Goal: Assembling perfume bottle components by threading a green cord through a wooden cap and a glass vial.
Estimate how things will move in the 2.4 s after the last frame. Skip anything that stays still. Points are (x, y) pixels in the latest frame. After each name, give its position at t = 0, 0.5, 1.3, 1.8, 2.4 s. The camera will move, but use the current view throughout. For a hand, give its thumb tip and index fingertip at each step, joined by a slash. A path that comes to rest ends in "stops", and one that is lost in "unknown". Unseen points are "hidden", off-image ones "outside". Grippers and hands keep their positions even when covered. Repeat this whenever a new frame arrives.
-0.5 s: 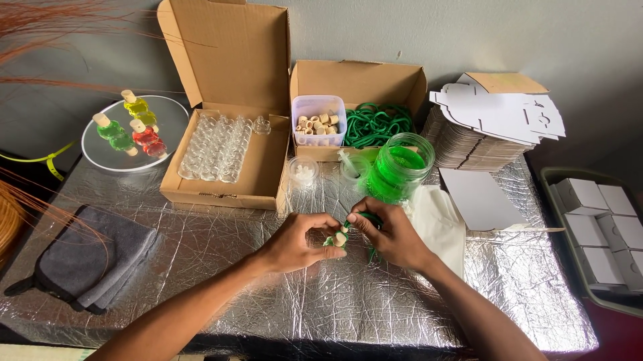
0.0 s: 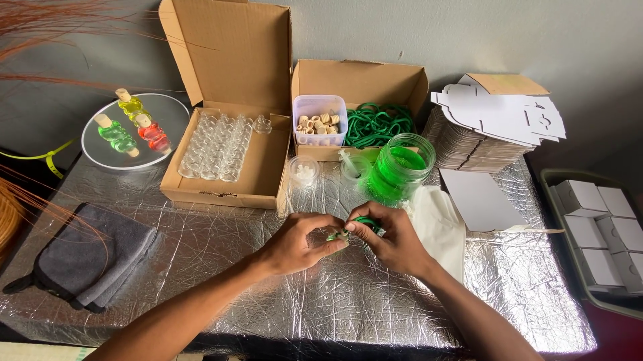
small glass vial of green liquid with wooden cap: (337, 238) (337, 248) (317, 226) (312, 207) (307, 200)
green cord: (365, 223) (363, 234) (341, 208) (338, 208) (336, 198)
left hand: (346, 244)/(345, 234) (346, 243)/(347, 236) (320, 215)/(327, 211) (305, 199)/(314, 193) (305, 193)/(313, 188)
right hand: (343, 224)/(343, 221) (343, 234)/(343, 232) (362, 210)/(360, 206) (348, 226)/(341, 218) (356, 213)/(349, 218)

